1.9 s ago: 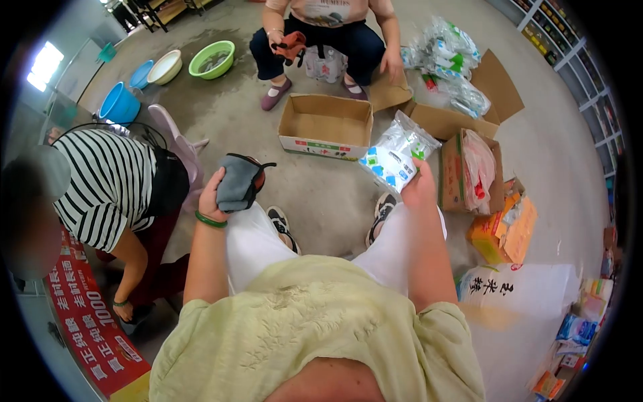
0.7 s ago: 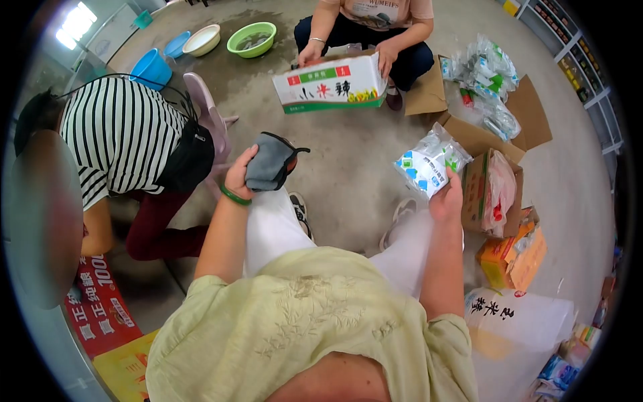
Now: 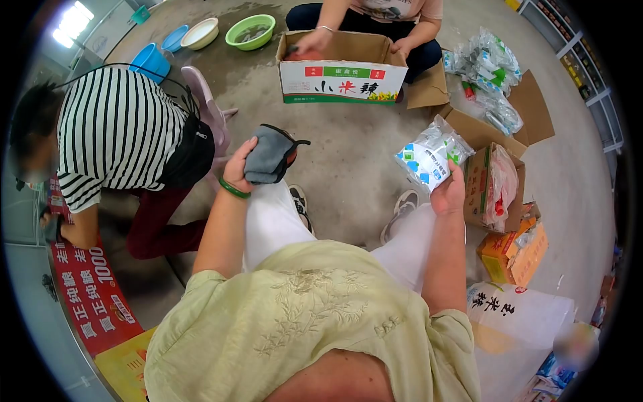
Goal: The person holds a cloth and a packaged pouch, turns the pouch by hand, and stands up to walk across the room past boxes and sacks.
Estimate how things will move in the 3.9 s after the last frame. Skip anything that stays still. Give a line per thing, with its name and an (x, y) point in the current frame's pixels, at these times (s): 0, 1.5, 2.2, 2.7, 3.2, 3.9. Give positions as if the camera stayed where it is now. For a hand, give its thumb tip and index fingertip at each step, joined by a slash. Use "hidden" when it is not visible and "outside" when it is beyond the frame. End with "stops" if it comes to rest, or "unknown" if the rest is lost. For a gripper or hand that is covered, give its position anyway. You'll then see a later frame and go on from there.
gray cloth with black trim: (270, 154) (270, 153) (269, 154) (269, 154) (270, 154) (289, 151)
left hand: (255, 138)/(272, 138) (256, 139)/(271, 138) (256, 139)/(272, 138) (257, 140)/(272, 138) (255, 138)/(273, 137) (279, 132)/(298, 134)

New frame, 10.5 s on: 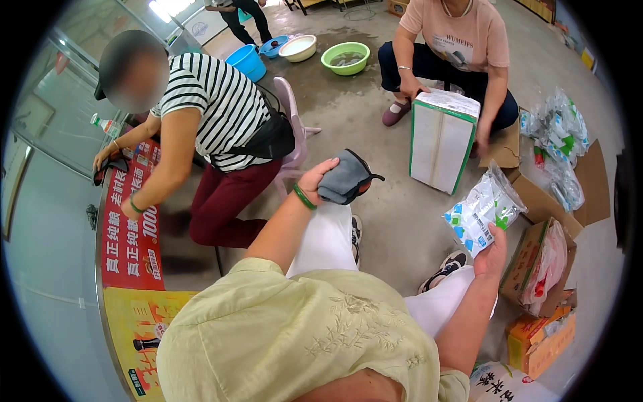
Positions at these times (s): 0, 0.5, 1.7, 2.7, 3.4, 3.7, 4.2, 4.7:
silver pouch with blue and green print: (484, 209) (485, 209) (482, 209) (480, 210) (480, 208) (480, 210) (477, 212) (472, 213)

